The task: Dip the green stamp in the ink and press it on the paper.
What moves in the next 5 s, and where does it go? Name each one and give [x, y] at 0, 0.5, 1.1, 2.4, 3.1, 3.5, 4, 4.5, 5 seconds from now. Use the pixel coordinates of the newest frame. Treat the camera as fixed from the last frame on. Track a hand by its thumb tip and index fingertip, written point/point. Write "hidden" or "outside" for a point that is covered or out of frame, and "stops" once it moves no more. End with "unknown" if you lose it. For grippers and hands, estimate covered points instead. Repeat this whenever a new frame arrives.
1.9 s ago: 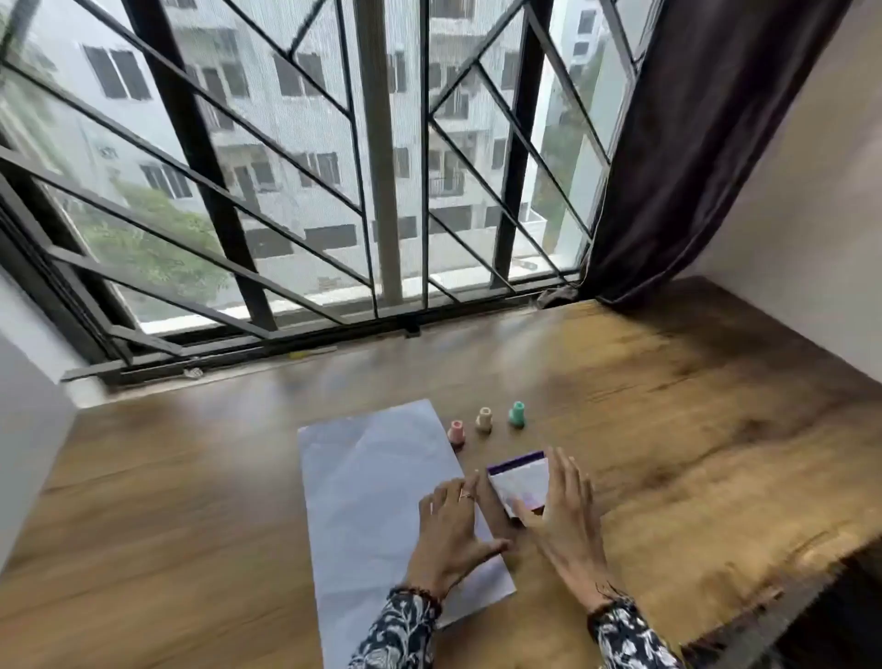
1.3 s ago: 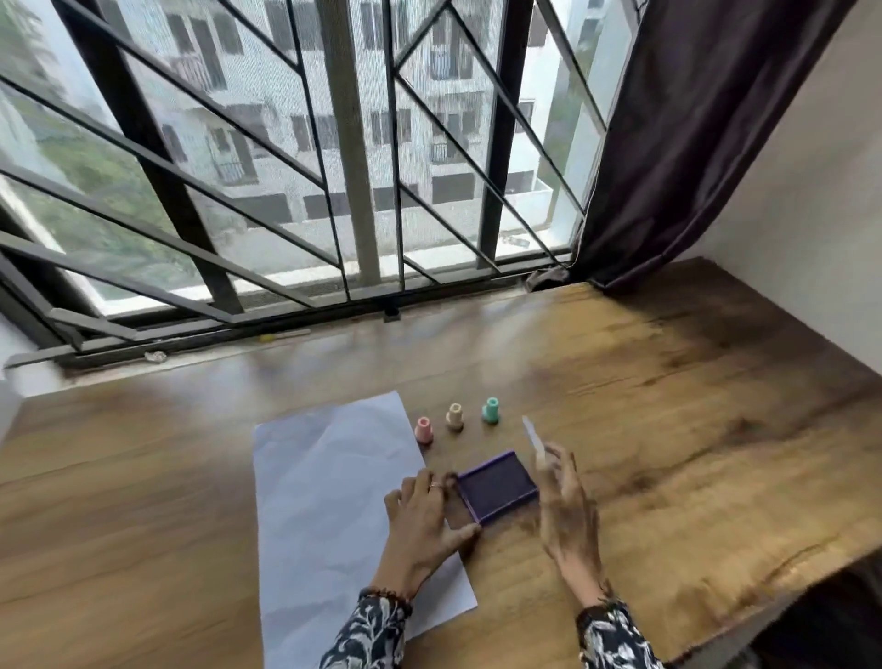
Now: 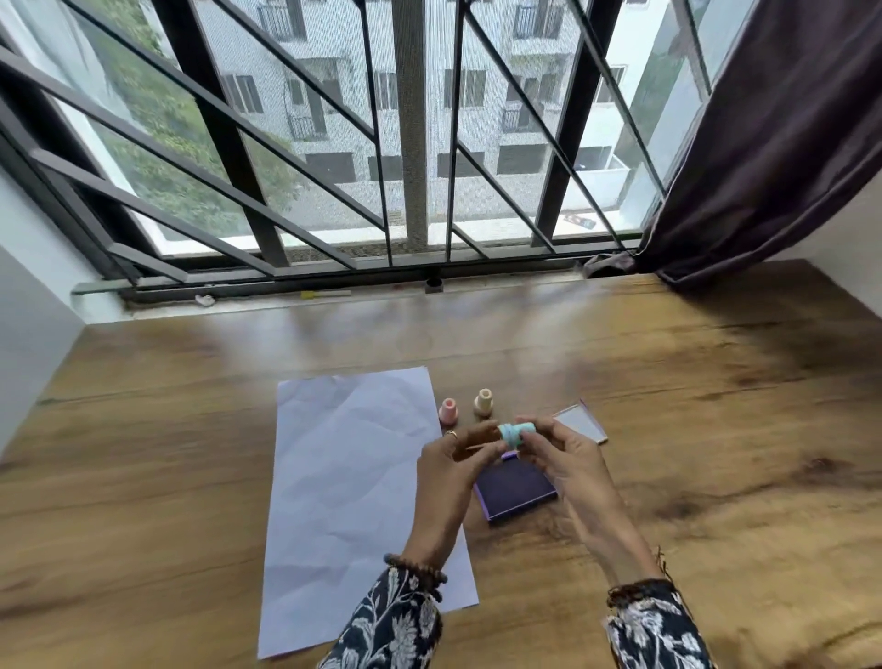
green stamp: [517, 433] [521, 453] [490, 481] [309, 399] [287, 404] [291, 402] [453, 408] [508, 440] [488, 428]
stamp cap with yellow-green sticker: [502, 433] [455, 448] [465, 453] [465, 453] [465, 453] [465, 453] [465, 453] [469, 450] [475, 427]
left hand: [503, 444]/[502, 426] [458, 450]/[463, 431] [496, 514]/[476, 450] [308, 473]/[284, 421] [302, 471]/[276, 419] [302, 472]/[278, 421] [377, 462]/[376, 432] [466, 453]/[463, 445] [479, 440]/[481, 427]
right hand: [521, 432]/[509, 424] [534, 448]/[520, 436] [485, 485]/[485, 472] [300, 400]/[307, 393] [296, 398]/[294, 401] [293, 399]/[296, 402] [451, 408]/[447, 406] [504, 438]/[501, 432] [488, 427]/[485, 415]

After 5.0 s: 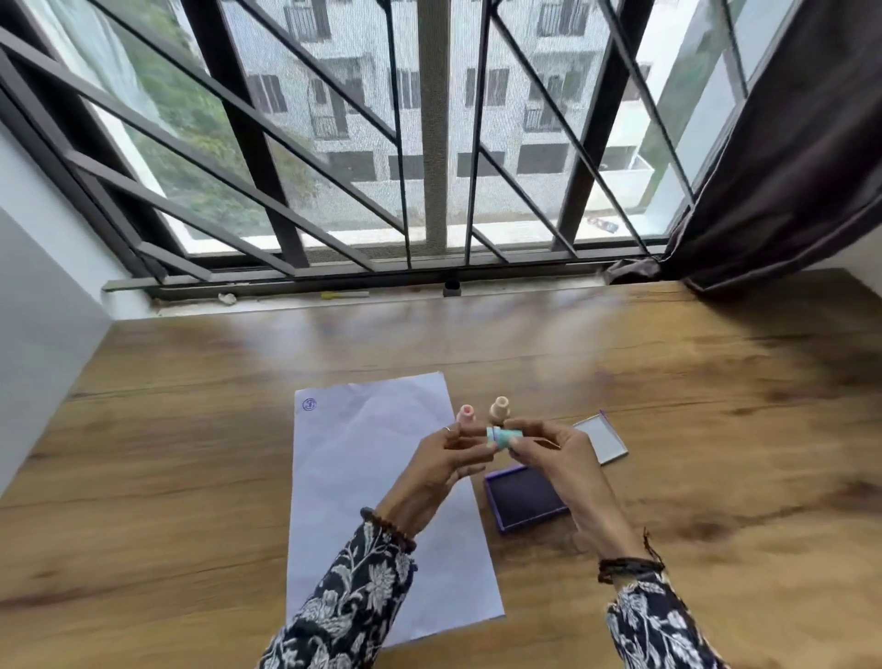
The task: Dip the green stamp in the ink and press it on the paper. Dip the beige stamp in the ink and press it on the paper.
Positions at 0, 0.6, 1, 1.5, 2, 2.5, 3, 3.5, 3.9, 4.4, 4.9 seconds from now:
green stamp: [504, 437] [531, 423] stops
beige stamp: [499, 410] [499, 410] [496, 412] [503, 425] [538, 446] [522, 482] [507, 478] [460, 439] [300, 381] [283, 372] [282, 357]
stamp cap with red heart sticker: hidden hidden hidden [491, 427] [474, 450] stops
left hand: [495, 450]/[497, 437] [486, 454]/[492, 436] [482, 436]/[484, 426] [499, 433]/[504, 423] [476, 447]/[474, 448] [511, 530]/[490, 458] [508, 528]/[492, 464] [380, 461]/[363, 409] [310, 432]/[306, 386] stops
right hand: [504, 437]/[501, 424] [530, 418]/[528, 408] [501, 400]/[492, 387] [511, 418]/[503, 411] [554, 439]/[539, 437] [514, 484]/[520, 474] [508, 472]/[508, 475] [471, 447]/[481, 453] [333, 388]/[334, 387] [331, 385]/[333, 379] [331, 376]/[340, 379]

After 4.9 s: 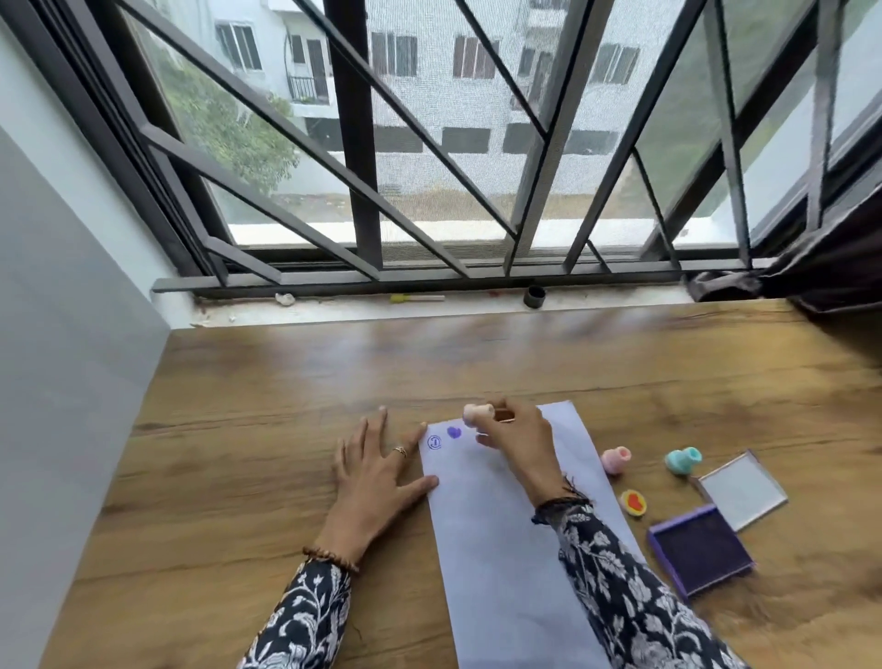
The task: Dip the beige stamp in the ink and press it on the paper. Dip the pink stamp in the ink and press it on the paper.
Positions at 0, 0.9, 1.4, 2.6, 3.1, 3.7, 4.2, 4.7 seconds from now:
beige stamp: [478, 414] [705, 492] [692, 485] [658, 461] stops
pink stamp: [615, 459] [615, 459] [615, 459] [636, 467] [694, 491] [713, 543] [679, 542] [684, 539]
stamp cap with red heart sticker: [633, 502] [662, 492] [691, 487] hidden hidden hidden hidden hidden
stamp cap with yellow smiley sticker: hidden hidden hidden [626, 471] [612, 488] [612, 495] stops
left hand: [435, 471]/[423, 416] [668, 496]/[671, 485] [699, 488]/[714, 477] [650, 482]/[645, 467] [633, 489]/[627, 483] [696, 596]/[654, 509] [704, 592]/[660, 515] [697, 588]/[653, 498]
right hand: [469, 412]/[474, 414] [722, 491]/[718, 486] [714, 488]/[720, 478] [652, 465]/[641, 450] [719, 490]/[709, 484] [713, 544]/[718, 533] [691, 564]/[689, 557] [687, 517]/[682, 521]

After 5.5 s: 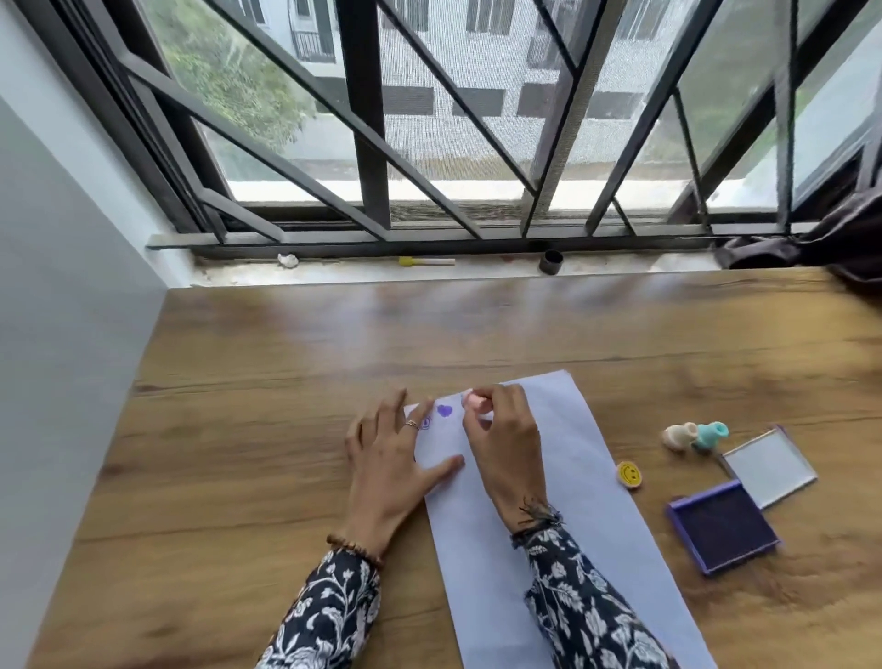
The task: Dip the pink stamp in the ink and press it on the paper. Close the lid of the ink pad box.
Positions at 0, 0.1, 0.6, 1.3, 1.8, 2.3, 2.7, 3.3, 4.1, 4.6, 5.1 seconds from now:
white ink pad lid: [769, 468] [769, 468] [769, 468] [769, 468] [769, 468] [769, 468] [769, 468] [769, 468] [743, 463] [764, 511] [709, 515]
pink stamp: [474, 401] [473, 403] [513, 415] [577, 433] [698, 470] [700, 465] [688, 451] [652, 439] stops
stamp cap with yellow smiley sticker: [628, 475] [628, 475] [628, 475] [626, 471] [624, 469] [691, 466] [683, 455] hidden hidden hidden hidden
left hand: [458, 451]/[429, 390] [458, 449]/[428, 389] [458, 449]/[430, 389] [476, 455]/[447, 400] [643, 481]/[641, 465] [709, 479]/[703, 458] [705, 469]/[698, 451] [649, 452]/[628, 426] [719, 572]/[671, 498] [733, 577]/[669, 504] [709, 575]/[668, 502]
right hand: [471, 406]/[473, 396] [467, 410]/[470, 404] [468, 383]/[470, 395] [581, 429]/[575, 432] [715, 473]/[708, 467] [733, 470]/[728, 451] [716, 458]/[737, 443] [685, 439]/[681, 419] [820, 475]/[810, 475] [786, 556]/[793, 547] [708, 548]/[740, 492]

